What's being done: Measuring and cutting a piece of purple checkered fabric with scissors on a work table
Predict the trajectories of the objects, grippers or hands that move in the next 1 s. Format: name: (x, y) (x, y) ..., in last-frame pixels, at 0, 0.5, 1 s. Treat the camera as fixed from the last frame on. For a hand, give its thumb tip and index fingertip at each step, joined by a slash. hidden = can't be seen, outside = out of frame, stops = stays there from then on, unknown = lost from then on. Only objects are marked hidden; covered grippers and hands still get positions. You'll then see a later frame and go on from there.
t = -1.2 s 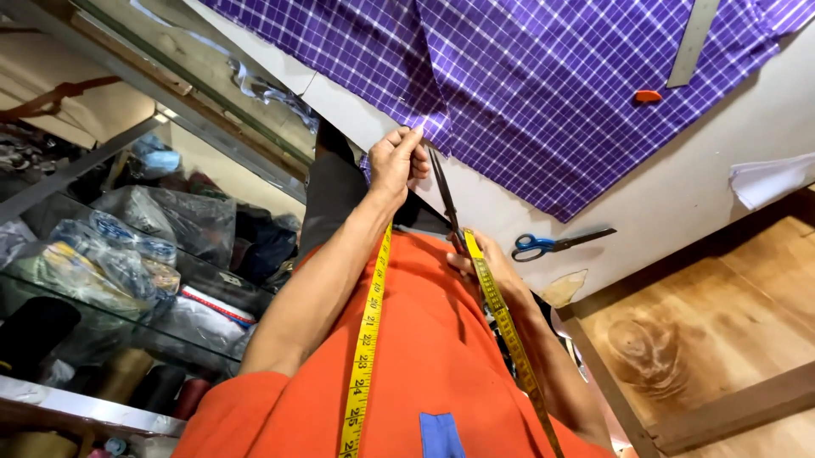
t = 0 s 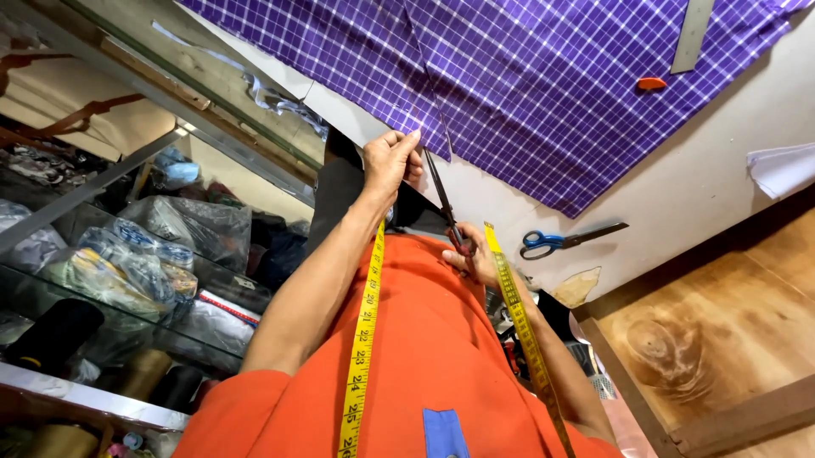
right hand: (442, 255)/(446, 236) (440, 249)/(444, 231) (435, 234)/(441, 213)

